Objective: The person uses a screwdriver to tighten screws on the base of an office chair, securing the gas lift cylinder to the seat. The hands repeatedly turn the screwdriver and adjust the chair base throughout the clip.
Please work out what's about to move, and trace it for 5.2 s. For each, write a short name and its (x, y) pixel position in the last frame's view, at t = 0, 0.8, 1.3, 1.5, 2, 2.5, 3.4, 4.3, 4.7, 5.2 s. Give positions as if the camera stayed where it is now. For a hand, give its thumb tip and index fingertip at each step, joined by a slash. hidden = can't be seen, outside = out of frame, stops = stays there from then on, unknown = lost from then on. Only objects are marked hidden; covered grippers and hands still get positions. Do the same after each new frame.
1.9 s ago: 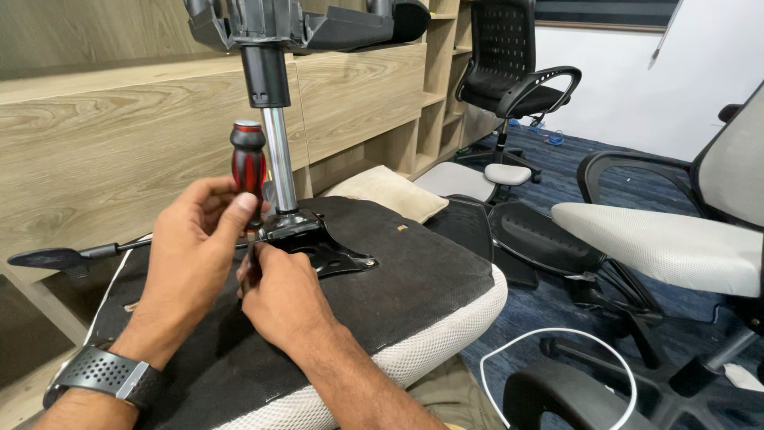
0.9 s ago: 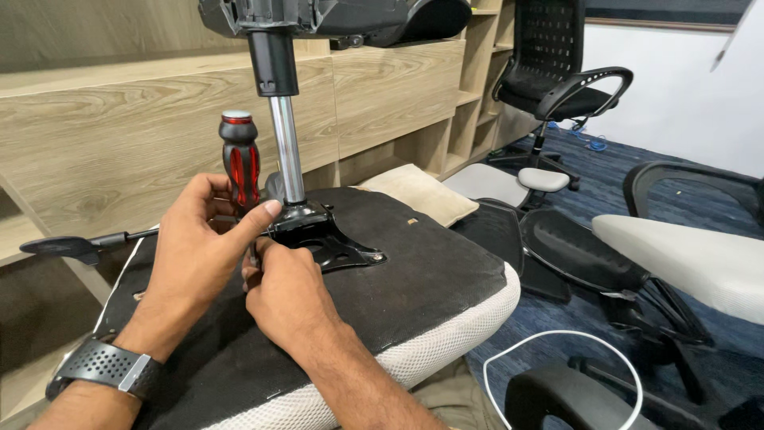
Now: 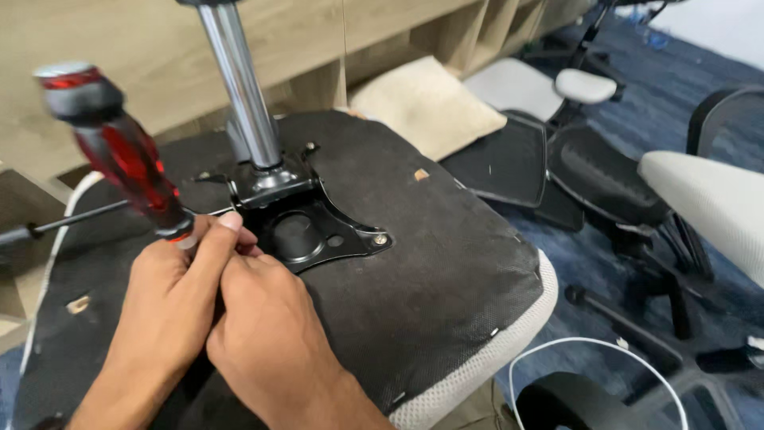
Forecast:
red and black screwdriver: (149, 193) (141, 213) (134, 222) (137, 270) (118, 227) (137, 191) (159, 186) (166, 170) stops
office chair seat with gas lift and wheeled base: (286, 233) (276, 177) (279, 173) (279, 168) (249, 179) (230, 190) (244, 204) stops
left hand: (229, 227)/(247, 249) (214, 218)/(231, 238) (213, 202)/(240, 225) (202, 208)/(234, 231) (188, 219)/(207, 238) (184, 195)/(198, 220) (198, 189)/(198, 220) (174, 189)/(174, 189) (180, 181)/(183, 179) (173, 181)/(184, 182)
right hand: (216, 280)/(209, 264) (209, 263)/(201, 251) (208, 260)/(206, 257) (190, 240)/(186, 223) (186, 239)/(178, 241) (187, 243)/(184, 239) (204, 227)/(198, 223) (183, 222)/(191, 216) (196, 215)/(183, 206) (190, 215)/(189, 212)

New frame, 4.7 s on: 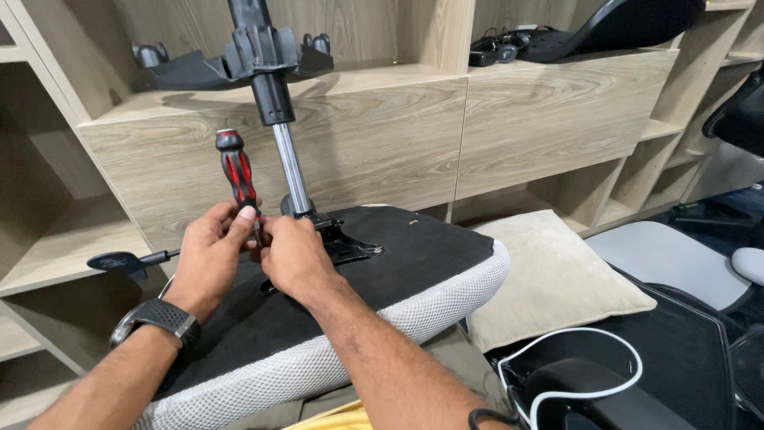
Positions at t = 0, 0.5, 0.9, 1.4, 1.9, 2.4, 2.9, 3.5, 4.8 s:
red and black screwdriver: (245, 193) (241, 192) (246, 190) (249, 189) (270, 188) (260, 192) (235, 205) (257, 202) (255, 199)
left hand: (253, 210)/(260, 203) (247, 208)/(261, 208) (256, 212)/(243, 205) (254, 213)/(257, 209) (272, 257)/(265, 239) (273, 287)/(256, 282) (251, 292)/(245, 287) (250, 296)/(259, 276) (249, 300)/(261, 288)
right hand: (265, 251)/(254, 237) (259, 250)/(260, 245) (260, 249)/(264, 246) (259, 254)/(269, 239) (262, 208)/(278, 187) (241, 208)/(262, 206) (218, 230)/(238, 216) (250, 236)/(263, 219) (248, 241)/(254, 221)

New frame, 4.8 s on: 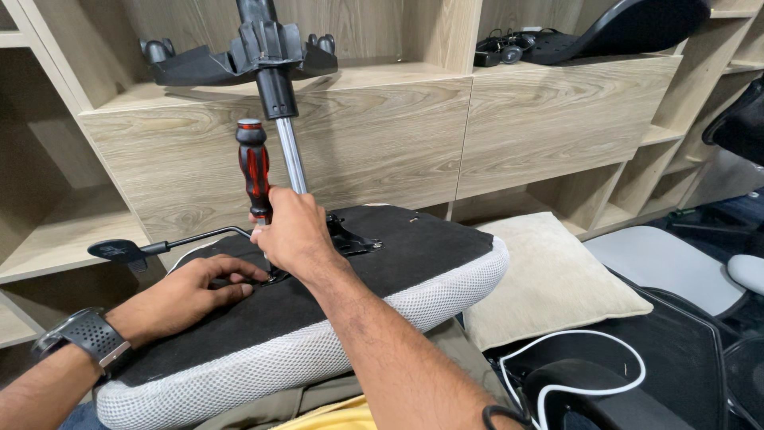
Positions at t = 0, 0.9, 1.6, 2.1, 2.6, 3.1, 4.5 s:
left hand: (251, 293)/(263, 282) (253, 293)/(267, 278) (229, 153)/(260, 153) (259, 198)/(262, 177) (263, 199)/(268, 180) (277, 204)/(244, 184) (256, 201)/(263, 185)
right hand: (252, 234)/(258, 215) (245, 211)/(261, 193) (245, 215)/(260, 206) (264, 239)/(272, 201) (266, 252)/(271, 237) (265, 258)/(265, 249) (267, 257)/(268, 241)

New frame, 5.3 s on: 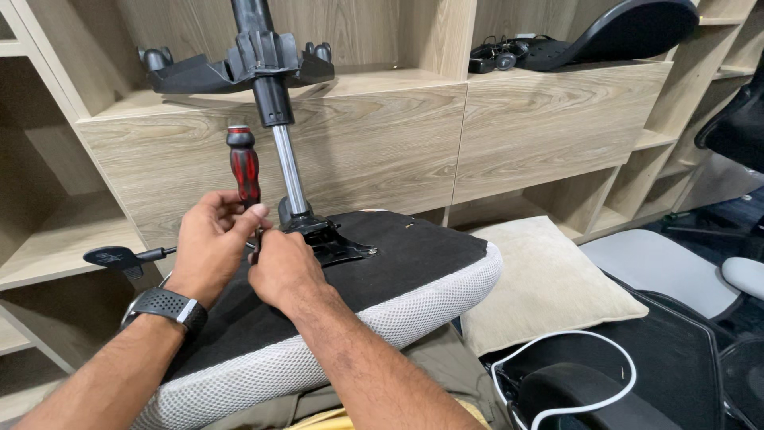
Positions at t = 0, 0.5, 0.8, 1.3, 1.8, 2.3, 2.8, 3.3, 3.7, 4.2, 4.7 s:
left hand: (262, 209)/(250, 196) (263, 211)/(259, 200) (262, 211)/(240, 205) (253, 206)/(254, 203) (264, 213)/(254, 206) (266, 212)/(247, 200) (262, 210)/(261, 204) (255, 207)/(259, 209) (259, 205)/(257, 208) (260, 204)/(260, 209) (264, 203)/(245, 208)

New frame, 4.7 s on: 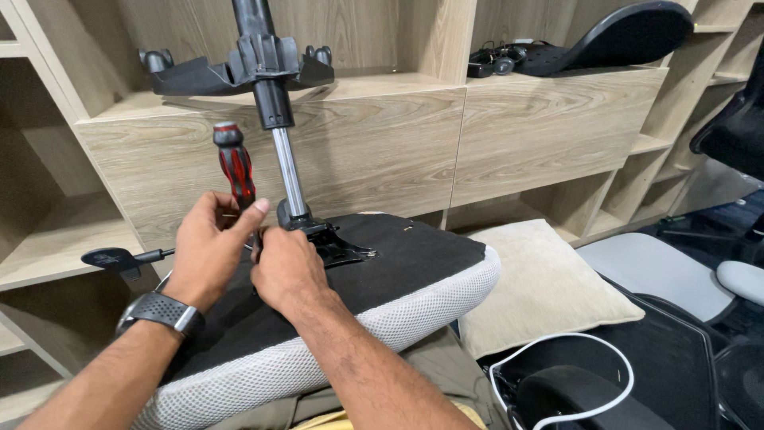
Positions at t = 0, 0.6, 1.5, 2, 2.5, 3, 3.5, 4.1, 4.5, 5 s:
red and black screwdriver: (243, 191) (257, 186) (327, 213) (356, 208) (402, 185) (388, 172) (370, 171) stops
office chair seat with gas lift and wheeled base: (318, 257) (318, 257) (299, 261) (303, 262) stops
left hand: (262, 205)/(243, 210) (105, 129)/(107, 120) (260, 277)/(254, 265) (264, 277)/(257, 273) (275, 276)/(275, 259) (281, 285)/(281, 273) stops
right hand: (261, 263)/(261, 258) (272, 243)/(270, 210) (299, 201)/(319, 206) (321, 196)/(341, 222) (382, 185)/(391, 192) (371, 174)/(390, 170) (356, 175)/(373, 168) (356, 176)/(372, 168) (356, 175)/(373, 167) (361, 183)/(373, 178)

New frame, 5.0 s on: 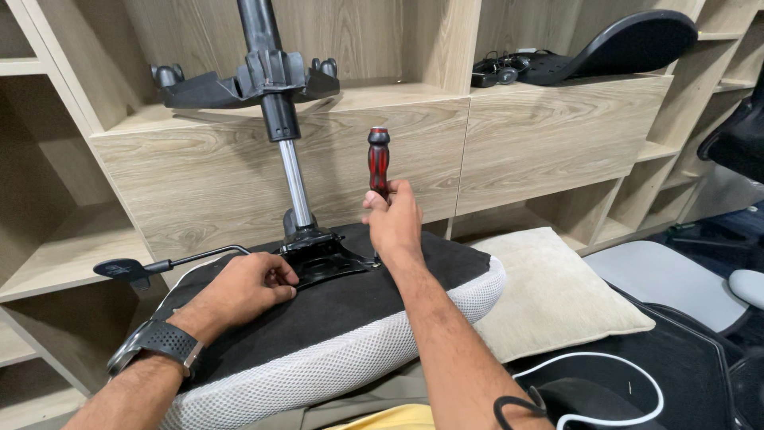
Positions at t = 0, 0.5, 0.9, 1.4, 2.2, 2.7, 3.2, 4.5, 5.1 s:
right hand: (369, 192)/(381, 187) (358, 196)/(365, 194) (355, 193)/(377, 194) (360, 199)/(375, 197) (361, 194)/(379, 188) (364, 193)/(385, 196) (363, 192)/(381, 189) (351, 198)/(373, 187) (357, 197)/(372, 182)

